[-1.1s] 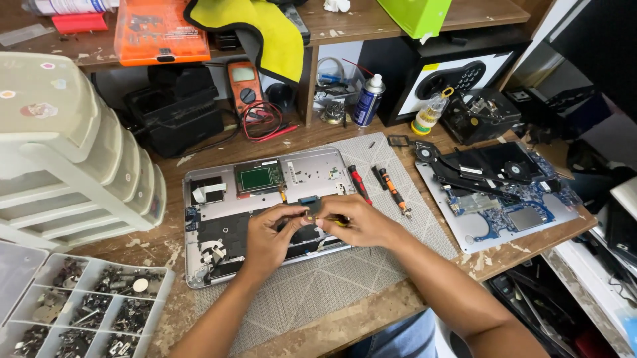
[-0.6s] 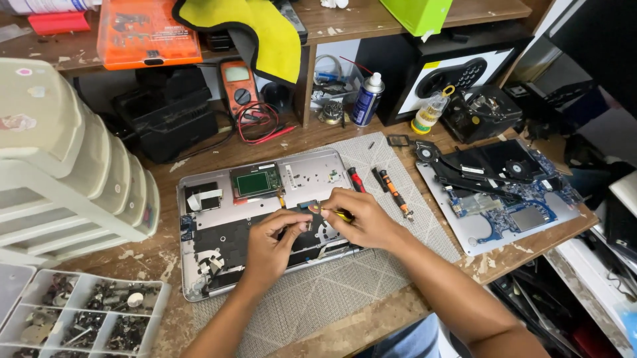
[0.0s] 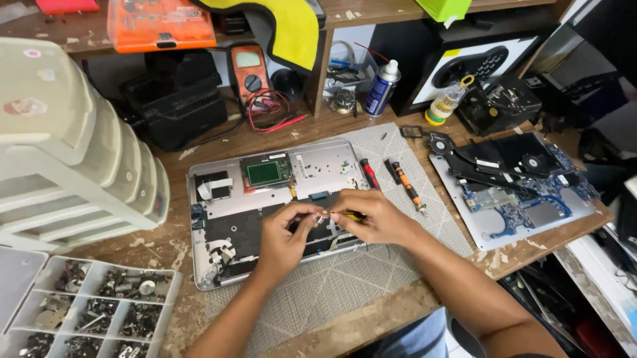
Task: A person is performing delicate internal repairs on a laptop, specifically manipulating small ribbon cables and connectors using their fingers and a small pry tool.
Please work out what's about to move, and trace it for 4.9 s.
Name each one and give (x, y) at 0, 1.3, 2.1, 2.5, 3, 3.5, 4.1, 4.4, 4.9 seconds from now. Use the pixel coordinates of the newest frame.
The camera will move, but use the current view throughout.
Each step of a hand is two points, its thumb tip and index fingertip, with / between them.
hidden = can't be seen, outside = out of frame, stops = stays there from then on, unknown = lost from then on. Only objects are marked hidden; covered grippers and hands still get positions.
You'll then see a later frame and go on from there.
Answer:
small yellow-handled pry tool: (350, 216) (346, 229) (328, 218) (336, 206) (329, 207) stops
right hand: (333, 215)/(327, 218) (325, 228)/(319, 231) (328, 215)/(318, 218) (328, 202)/(316, 203) (329, 203)/(318, 205) (330, 205)/(317, 206) (331, 208)/(321, 217) (331, 202)/(320, 211) (330, 209)/(319, 217)

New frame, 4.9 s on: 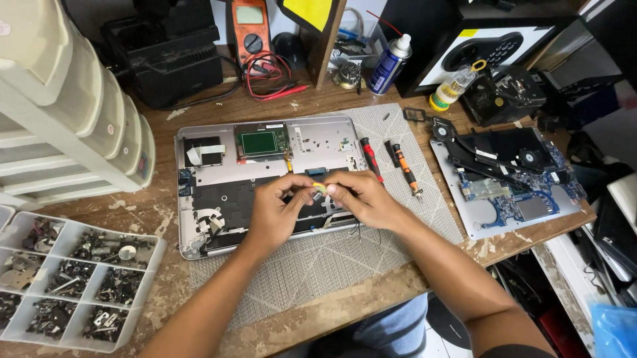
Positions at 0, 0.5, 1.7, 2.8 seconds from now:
small yellow-handled pry tool: (327, 189) (327, 192) (335, 179) (352, 179)
small connector piece with ribbon cable: (317, 193) (320, 196) (317, 193) (332, 189)
left hand: (316, 188)/(316, 187) (320, 190)/(319, 189) (323, 194)/(321, 191) (328, 200)/(323, 172)
right hand: (329, 186)/(317, 193) (329, 191)/(329, 205) (337, 177)/(335, 184) (337, 181)/(341, 199)

